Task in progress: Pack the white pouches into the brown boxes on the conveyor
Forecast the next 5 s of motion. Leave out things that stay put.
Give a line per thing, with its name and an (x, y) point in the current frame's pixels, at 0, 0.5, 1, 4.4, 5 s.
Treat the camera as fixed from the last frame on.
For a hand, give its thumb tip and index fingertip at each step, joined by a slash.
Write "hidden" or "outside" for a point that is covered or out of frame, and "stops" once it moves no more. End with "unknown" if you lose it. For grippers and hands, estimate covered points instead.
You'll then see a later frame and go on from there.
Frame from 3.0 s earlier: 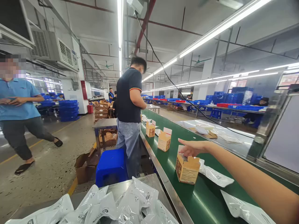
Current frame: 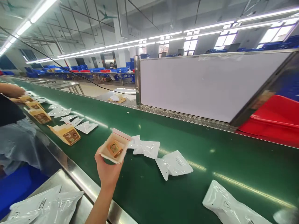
brown cardboard box: (114, 147) (162, 203) outside hidden hidden
brown cardboard box: hidden hidden hidden (82, 139) (124, 185)
left hand: (123, 153)/(105, 146) (161, 209)/(153, 191) outside/(181, 197) (95, 146)/(82, 144) (126, 195)/(123, 177)

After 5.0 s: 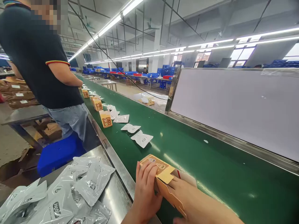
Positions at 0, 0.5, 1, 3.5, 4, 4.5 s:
brown cardboard box: (161, 174) (252, 193) hidden hidden hidden hidden
brown cardboard box: (98, 105) (98, 105) (98, 105) (98, 105) (112, 115) (146, 139)
white pouch: (131, 128) (131, 128) (131, 128) (161, 154) (165, 151) (175, 145)
left hand: (155, 185)/(157, 167) (151, 182)/(150, 168) (113, 129)/(100, 121) (117, 124)/(107, 121) unknown

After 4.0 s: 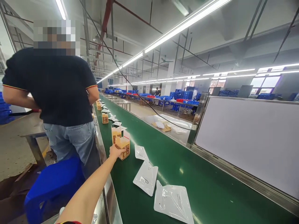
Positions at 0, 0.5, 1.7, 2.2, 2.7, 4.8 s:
brown cardboard box: (116, 134) (116, 134) (116, 134) (126, 150) outside hidden
white pouch: (173, 202) (173, 202) (173, 202) outside hidden hidden
white pouch: (146, 177) (146, 177) (146, 177) (146, 177) (146, 177) outside
white pouch: (141, 152) (141, 152) (141, 152) (141, 152) (141, 152) outside

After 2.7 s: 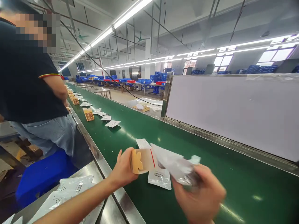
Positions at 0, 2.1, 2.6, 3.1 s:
white pouch: (160, 177) (197, 199) hidden hidden
white pouch: (143, 144) (176, 177) outside hidden
left hand: (134, 169)/(134, 151) (184, 189)/(177, 163) (172, 195)/(169, 177) unknown
right hand: (179, 169)/(187, 167) (187, 204)/(193, 185) unknown

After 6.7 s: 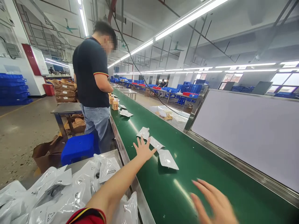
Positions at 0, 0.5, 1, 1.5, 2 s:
white pouch: (167, 159) (167, 154) (167, 165) outside outside
white pouch: (156, 144) (154, 140) (146, 153) outside hidden
left hand: (158, 150)/(150, 138) (160, 147)/(156, 141) (151, 156)/(150, 145) outside outside
right hand: (181, 186)/(182, 174) (165, 164)/(165, 158) (171, 168)/(170, 164) outside/(109, 207) outside/(101, 208)

